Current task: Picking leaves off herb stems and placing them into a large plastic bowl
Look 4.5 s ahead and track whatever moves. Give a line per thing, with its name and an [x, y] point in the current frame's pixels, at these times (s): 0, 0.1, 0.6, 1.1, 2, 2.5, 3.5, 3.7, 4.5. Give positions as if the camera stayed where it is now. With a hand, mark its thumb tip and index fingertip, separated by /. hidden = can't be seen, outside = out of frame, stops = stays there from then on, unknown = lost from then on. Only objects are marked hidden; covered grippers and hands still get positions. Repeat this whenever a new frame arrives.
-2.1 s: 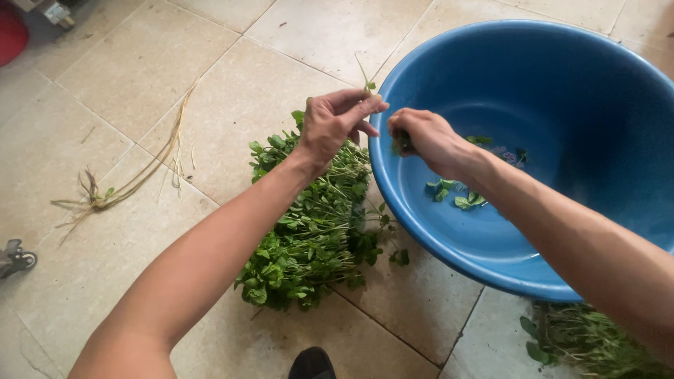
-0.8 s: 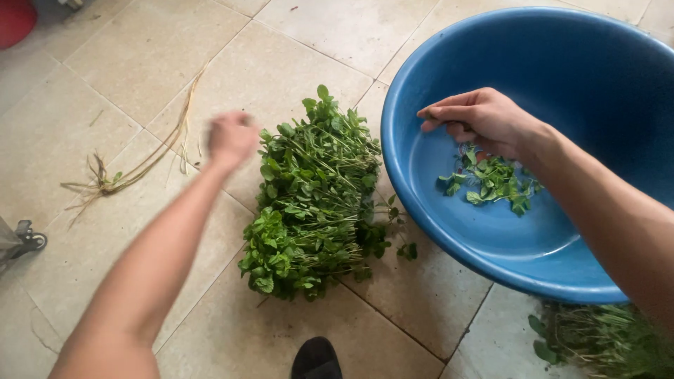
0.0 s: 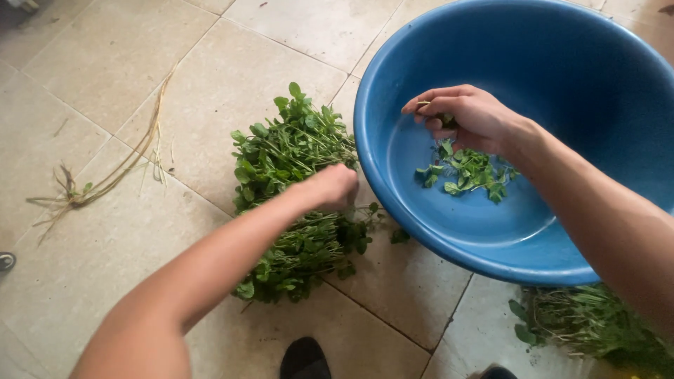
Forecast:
leafy herb stem: hidden hidden [350, 108] [365, 99] [348, 76] [355, 71] [363, 93] [360, 86] [350, 93]
left hand: [347, 204]/[348, 206] [337, 194]/[343, 193] [338, 116]/[339, 105] [366, 93]/[359, 90] [310, 53]/[317, 55] [312, 49]/[322, 45] [360, 68]/[356, 67] [364, 73]/[360, 69] [374, 79]/[378, 72]
right hand: [426, 111]/[411, 110] [416, 109]/[407, 113] [384, 122]/[375, 119] [374, 122]/[366, 128] [389, 102]/[374, 117] [403, 95]/[391, 110] [389, 82]/[383, 98] [373, 104]/[368, 110] [403, 93]/[397, 103]

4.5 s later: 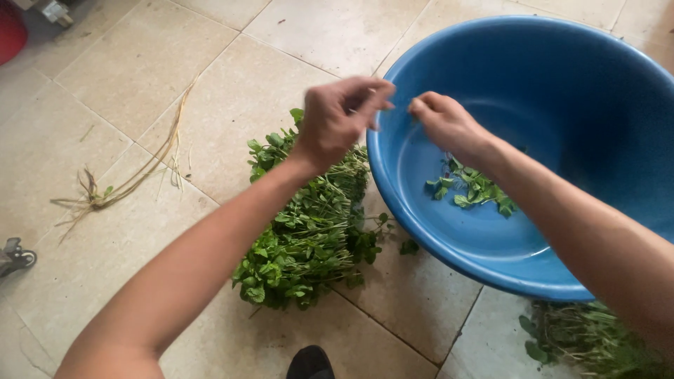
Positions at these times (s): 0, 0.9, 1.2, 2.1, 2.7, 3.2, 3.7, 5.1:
leafy herb stem: hidden hidden [313, 171] [363, 133] [370, 137] [368, 133] [374, 129] [372, 110]
left hand: [388, 90]/[392, 84] [333, 170]/[330, 170] [316, 141]/[317, 142] [360, 79]/[352, 80] [372, 80]/[365, 78] [372, 81]/[360, 81] [372, 75]/[358, 77] [369, 88]/[361, 81]
right hand: [414, 105]/[408, 114] [448, 95]/[442, 108] [442, 97]/[438, 106] [360, 114]/[354, 118] [375, 111]/[373, 124] [370, 112]/[376, 122] [381, 110]/[380, 120] [388, 95]/[382, 102]

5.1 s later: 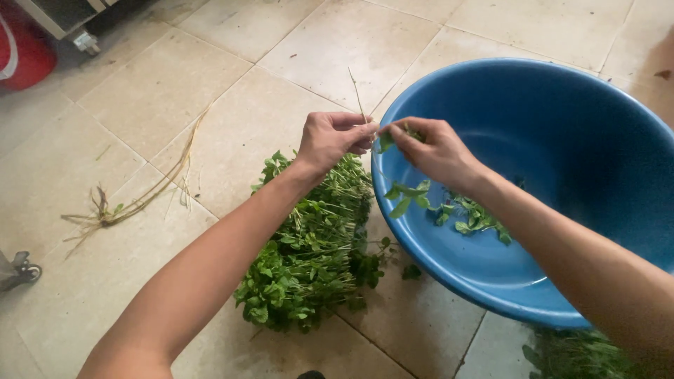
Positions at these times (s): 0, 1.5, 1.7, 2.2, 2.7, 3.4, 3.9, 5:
leafy herb stem: [377, 145] [353, 129] [353, 116] [350, 103] [353, 105] [237, 149] [139, 186] [139, 186]
leafy herb stem: hidden hidden hidden hidden hidden hidden [280, 151] [389, 179]
left hand: [374, 125]/[366, 118] [330, 101]/[324, 107] [333, 94]/[325, 103] [362, 97]/[353, 104] [367, 96]/[360, 103] [251, 194]/[257, 176] [289, 134]/[285, 126] [380, 122]/[370, 117]
right hand: [391, 131]/[386, 138] [397, 156]/[391, 159] [404, 148]/[403, 148] [396, 133]/[393, 124] [398, 134]/[397, 138] [475, 149]/[487, 140] [427, 157]/[425, 149] [386, 141]/[384, 144]

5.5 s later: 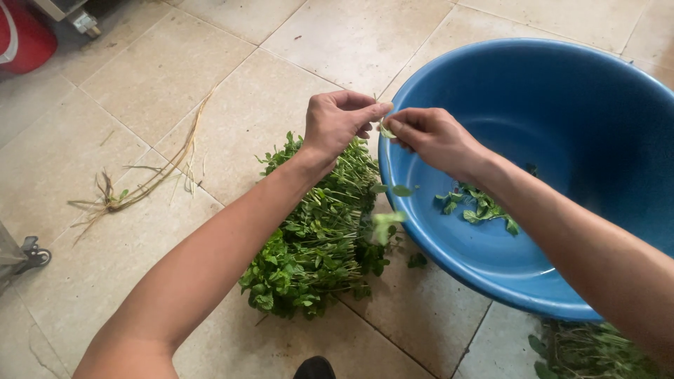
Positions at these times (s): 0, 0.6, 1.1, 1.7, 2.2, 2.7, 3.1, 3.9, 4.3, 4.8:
leafy herb stem: [386, 163] [383, 164] [375, 130] [361, 96] [369, 97] [376, 93] hidden hidden hidden hidden
leafy herb stem: hidden hidden hidden hidden hidden hidden hidden [293, 115] [369, 143] [387, 136]
left hand: [384, 106]/[373, 104] [385, 102]/[374, 99] [331, 71]/[327, 71] [307, 44]/[304, 47] [341, 65]/[338, 65] [345, 57]/[346, 60] [207, 137]/[199, 131] [305, 97]/[298, 86] [360, 95]/[359, 92] [384, 112]/[379, 99]
right hand: [392, 128]/[387, 138] [389, 126]/[392, 139] [398, 135]/[376, 160] [420, 124]/[413, 140] [394, 126]/[390, 134] [424, 106]/[414, 114] [441, 102]/[442, 118] [415, 131]/[409, 133] [384, 128]/[375, 129] [388, 128]/[390, 144]

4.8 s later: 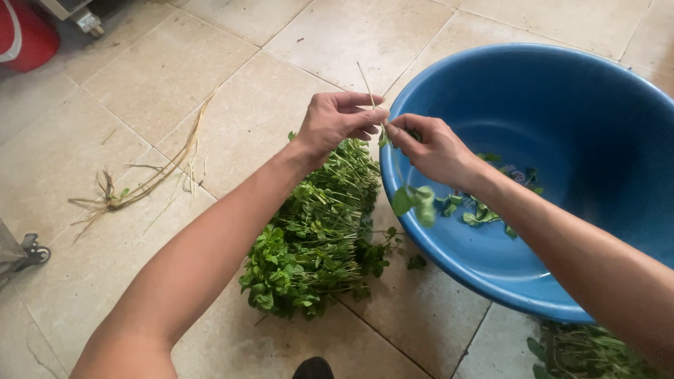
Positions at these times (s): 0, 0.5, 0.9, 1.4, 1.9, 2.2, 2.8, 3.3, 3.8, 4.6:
leafy herb stem: [386, 137] [390, 148] [386, 137] [354, 101] [362, 97] [361, 86] [366, 93] hidden hidden hidden
left hand: [384, 113]/[378, 101] [386, 111]/[377, 104] [366, 95]/[359, 92] [319, 75]/[313, 81] [343, 78]/[343, 73] [336, 66]/[336, 58] [358, 85]/[358, 82] [253, 82]/[256, 66] [296, 186]/[307, 177] [293, 80]/[289, 84]
right hand: [387, 129]/[389, 145] [382, 132]/[383, 146] [409, 119]/[399, 123] [401, 132]/[396, 141] [418, 123]/[408, 133] [455, 100]/[444, 115] [406, 129]/[403, 132] [449, 109]/[439, 121] [436, 109]/[431, 123] [412, 134]/[401, 146]

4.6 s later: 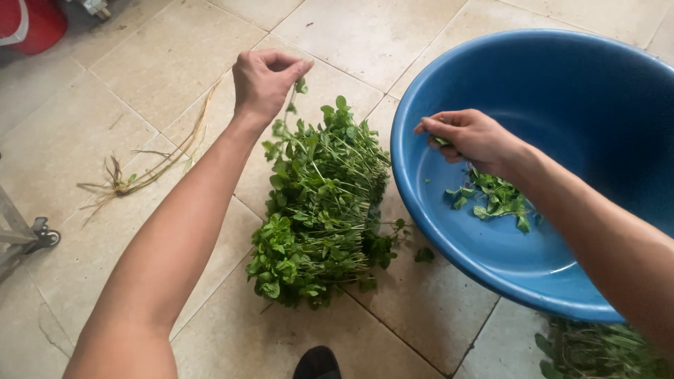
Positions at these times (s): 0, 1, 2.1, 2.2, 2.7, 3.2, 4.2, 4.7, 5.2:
leafy herb stem: [291, 105] [380, 176] [392, 141] [396, 136] [392, 135] [395, 136] [371, 86] [369, 80] [333, 63]
left hand: [306, 63]/[302, 67] [385, 103]/[375, 107] [395, 107]/[389, 111] [395, 101]/[388, 105] [397, 104]/[385, 104] [396, 105]/[385, 105] [355, 61]/[343, 73] [370, 71]/[361, 75] [340, 58]/[336, 65]
right hand: [428, 122]/[416, 135] [377, 132]/[377, 135] [391, 125]/[390, 136] [392, 122]/[393, 136] [411, 106]/[403, 124] [398, 125]/[394, 131] [424, 123]/[421, 131] [406, 118]/[401, 113] [427, 103]/[420, 113]

